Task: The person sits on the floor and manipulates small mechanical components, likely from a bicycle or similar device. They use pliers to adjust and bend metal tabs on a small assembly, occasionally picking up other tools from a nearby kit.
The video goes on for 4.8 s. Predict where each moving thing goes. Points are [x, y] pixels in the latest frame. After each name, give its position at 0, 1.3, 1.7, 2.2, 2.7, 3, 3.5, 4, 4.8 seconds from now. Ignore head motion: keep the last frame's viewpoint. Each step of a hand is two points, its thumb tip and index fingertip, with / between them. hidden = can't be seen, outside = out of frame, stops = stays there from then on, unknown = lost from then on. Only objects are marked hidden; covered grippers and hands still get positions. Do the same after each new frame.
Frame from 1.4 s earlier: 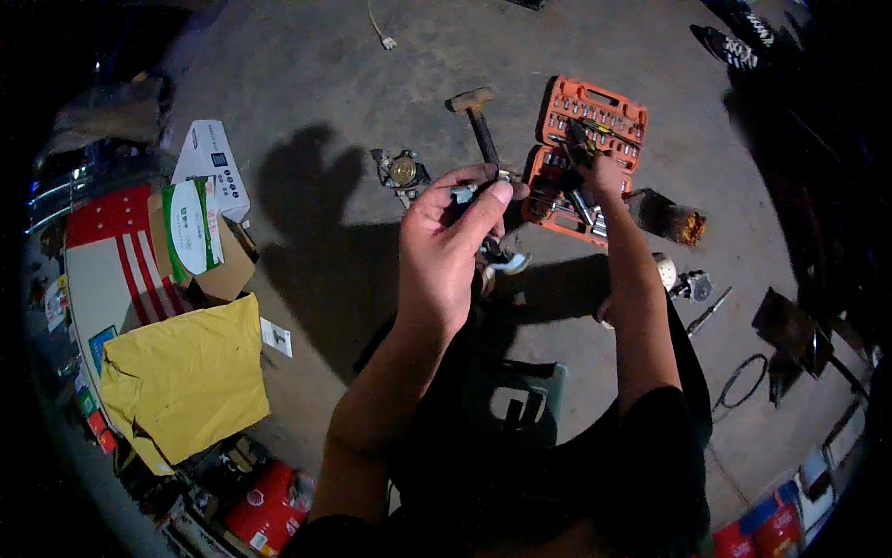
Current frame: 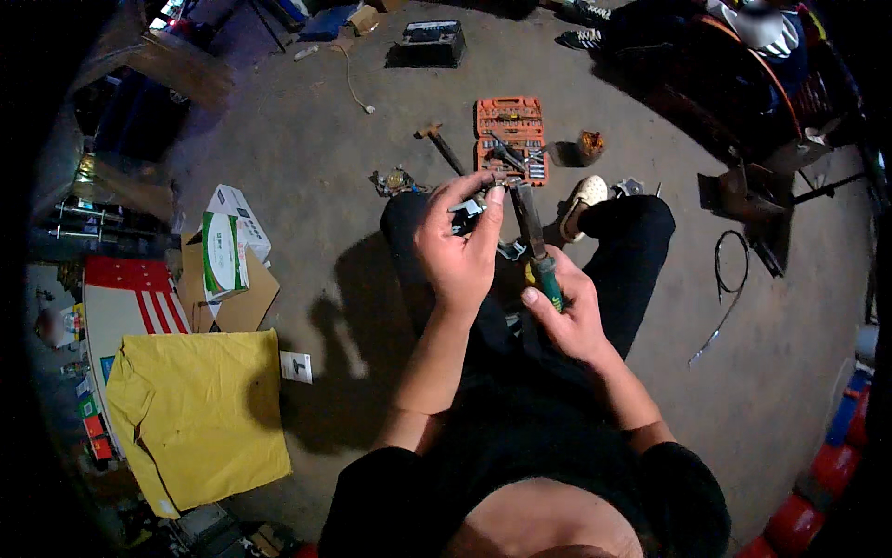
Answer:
green and yellow pliers: [539, 254] [555, 271] [553, 279] [551, 280] [569, 280] [557, 279] [558, 284] [571, 293] [562, 295]
small metal latch assembly: [481, 212] [508, 260] [492, 257] [487, 236] [461, 213] [470, 228] [469, 237] [481, 228] [475, 232]
left hand: [493, 191]/[484, 177] [506, 223]/[523, 204] [510, 219]/[504, 205] [502, 204]/[498, 197] [485, 196]/[481, 174] [503, 210]/[499, 192] [502, 215]/[501, 199] [507, 215]/[510, 203] [502, 227]/[506, 215]
right hand: [524, 298]/[537, 296] [540, 306]/[552, 284] [538, 310]/[545, 291] [537, 305]/[543, 289] [550, 306]/[553, 291] [539, 307]/[543, 287] [540, 316]/[547, 296] [558, 329]/[572, 330] [561, 334]/[573, 337]

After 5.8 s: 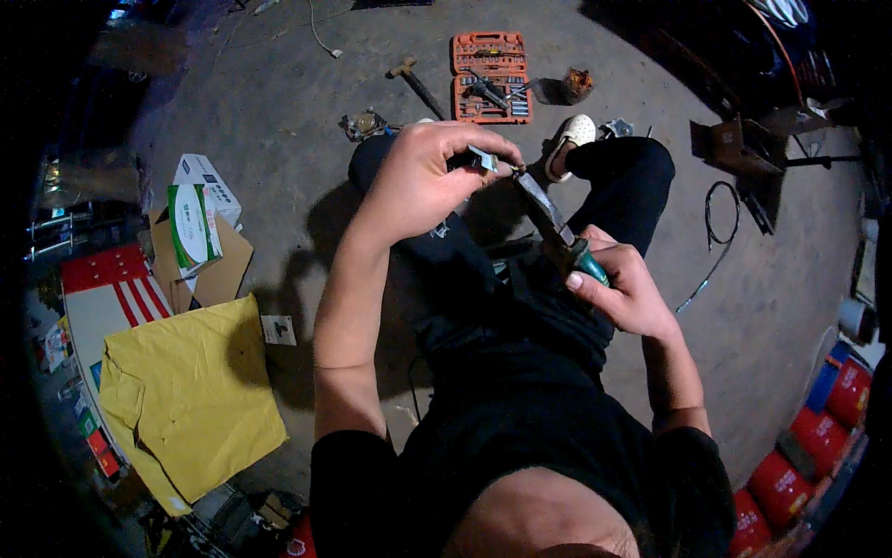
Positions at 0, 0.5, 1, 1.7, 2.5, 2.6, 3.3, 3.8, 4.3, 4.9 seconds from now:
green and yellow pliers: [569, 246] [570, 243] [559, 248] [573, 243] [571, 242] [568, 242] [567, 240] [574, 220] [585, 182] [580, 216]
small metal latch assembly: [482, 163] [492, 162] [465, 136] [481, 162] [496, 166] [499, 168] [506, 172] [538, 168] [498, 94] [502, 120]
left hand: [497, 171]/[507, 157] [502, 165]/[512, 149] [495, 132]/[492, 118] [521, 154]/[521, 135] [509, 159]/[520, 143] [507, 160]/[519, 143] [492, 163]/[519, 144] [513, 168]/[531, 141] [531, 122]/[528, 114] [540, 117]/[539, 100]
right hand: [566, 283]/[590, 283] [569, 272]/[582, 286] [557, 273]/[567, 254] [558, 272]/[561, 251] [567, 275]/[566, 268] [565, 274]/[565, 266] [557, 268]/[567, 266] [566, 249]/[576, 235] [579, 216]/[591, 211] [575, 238]/[580, 236]

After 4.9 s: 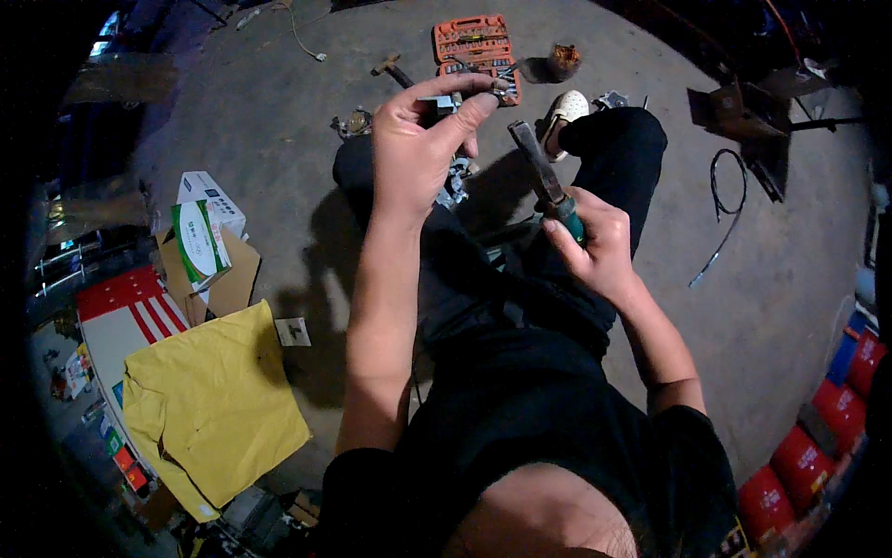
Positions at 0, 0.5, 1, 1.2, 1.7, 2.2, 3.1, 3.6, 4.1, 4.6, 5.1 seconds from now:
green and yellow pliers: [555, 198] [566, 217] [550, 188] [540, 165] [531, 124] [536, 96] [546, 101] [549, 95] [529, 85] [488, 122] [501, 141]
small metal latch assembly: [450, 109] [447, 136] [448, 116] [446, 101] [457, 87] [472, 127] [503, 56] [501, 50] [488, 69] [421, 88] [417, 85]
left hand: [489, 100]/[489, 82] [496, 126]/[495, 106] [479, 106]/[481, 92] [473, 92]/[475, 83] [475, 79]/[475, 78] [481, 119]/[481, 123] [517, 59]/[520, 49] [521, 51]/[521, 43] [496, 47]/[497, 48] [431, 80]/[426, 83] [418, 82]/[411, 86]
right hand: [551, 222]/[558, 219] [547, 244]/[553, 230] [545, 210]/[557, 231] [537, 179]/[554, 212] [523, 137]/[543, 156] [534, 100]/[545, 123] [563, 84]/[572, 126] [568, 84]/[568, 115] [539, 79]/[547, 111] [507, 125]/[515, 122] [505, 148]/[508, 142]

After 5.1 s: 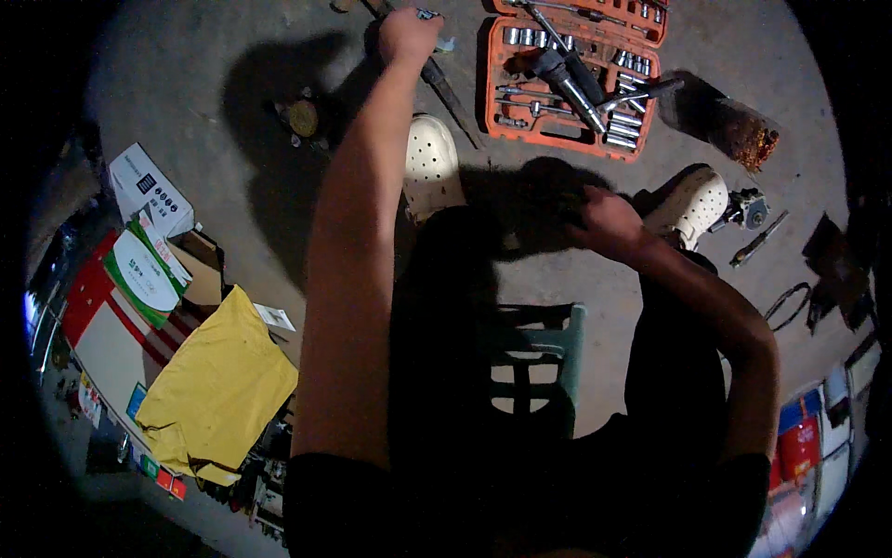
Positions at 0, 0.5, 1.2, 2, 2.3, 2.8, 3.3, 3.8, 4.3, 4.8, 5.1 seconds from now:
green and yellow pliers: [571, 206] [605, 210] [551, 261] [696, 376] outside outside outside outside outside stops
small metal latch assembly: [433, 25] [463, 119] [481, 140] [516, 182] outside outside outside outside outside outside outside
left hand: [435, 20]/[421, 23] [482, 112]/[470, 100] [527, 200]/[535, 184] [536, 207]/[538, 180] outside outside outside outside outside stops
right hand: [575, 232]/[582, 211] [608, 222]/[603, 198] [575, 304]/[591, 292] [666, 442]/[673, 411] outside outside outside outside outside outside outside

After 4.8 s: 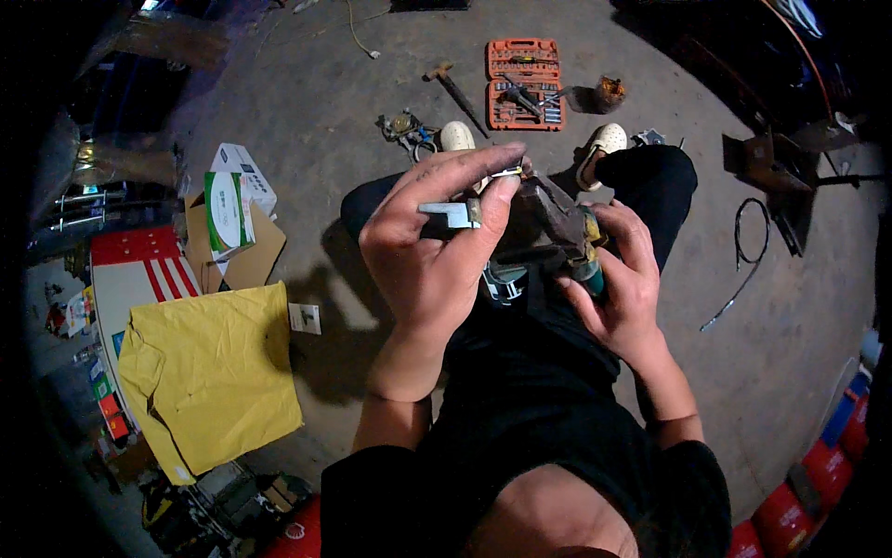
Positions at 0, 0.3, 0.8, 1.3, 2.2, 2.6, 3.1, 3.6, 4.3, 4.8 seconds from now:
green and yellow pliers: [581, 241] [583, 240] [584, 237] [586, 246] [591, 253] [594, 248] [584, 267] [590, 264] [598, 272] [590, 268]
small metal latch assembly: [464, 216] [468, 218] [476, 214] [459, 193] [490, 192] [505, 180] [475, 145] [457, 174] [482, 203] [482, 203]
left hand: [504, 184]/[502, 151] [497, 182]/[498, 146] [492, 182]/[503, 146] [494, 185]/[506, 160] [514, 176]/[530, 149] [524, 171]/[540, 145] [489, 125]/[492, 103] [514, 169]/[521, 145] [518, 182]/[533, 158] [519, 177]/[532, 156]
right hand: [566, 274]/[587, 249] [573, 276]/[593, 249] [583, 276]/[601, 247] [586, 278]/[595, 251] [581, 292]/[585, 271] [583, 286]/[594, 274] [580, 299]/[590, 279] [571, 299]/[582, 289] [585, 311]/[598, 311] [611, 298]/[579, 327]

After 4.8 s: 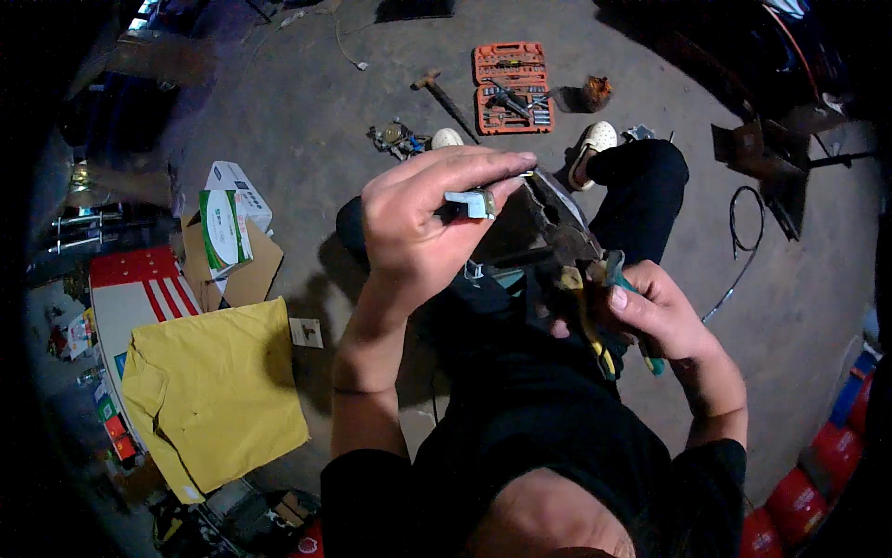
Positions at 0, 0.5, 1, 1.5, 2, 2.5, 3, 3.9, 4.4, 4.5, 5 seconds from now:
green and yellow pliers: [585, 265] [584, 255] [584, 250] [583, 246] [571, 249] [576, 257] [573, 265] [587, 267] stops
small metal latch assembly: [475, 206] [474, 183] [473, 175] [486, 169] [464, 173] [466, 177] [475, 212] [455, 211] [458, 210] [457, 210] [450, 201]
left hand: [510, 179]/[522, 158] [507, 168]/[512, 146] [509, 163]/[513, 145] [512, 164]/[512, 149] [493, 154]/[489, 143] [502, 159]/[500, 149] [486, 158]/[496, 160] [505, 193]/[505, 170] [503, 190]/[502, 167] [502, 188]/[501, 165] [495, 175]/[491, 157]
right hand: [608, 293]/[578, 324] [613, 259]/[567, 314] [619, 246]/[568, 303] [605, 233]/[564, 280] [572, 270]/[582, 310] [570, 272]/[597, 303] [563, 295]/[584, 296] [568, 300]/[579, 292] [570, 304]/[587, 297] [573, 305]/[590, 298] [578, 303]/[590, 304]

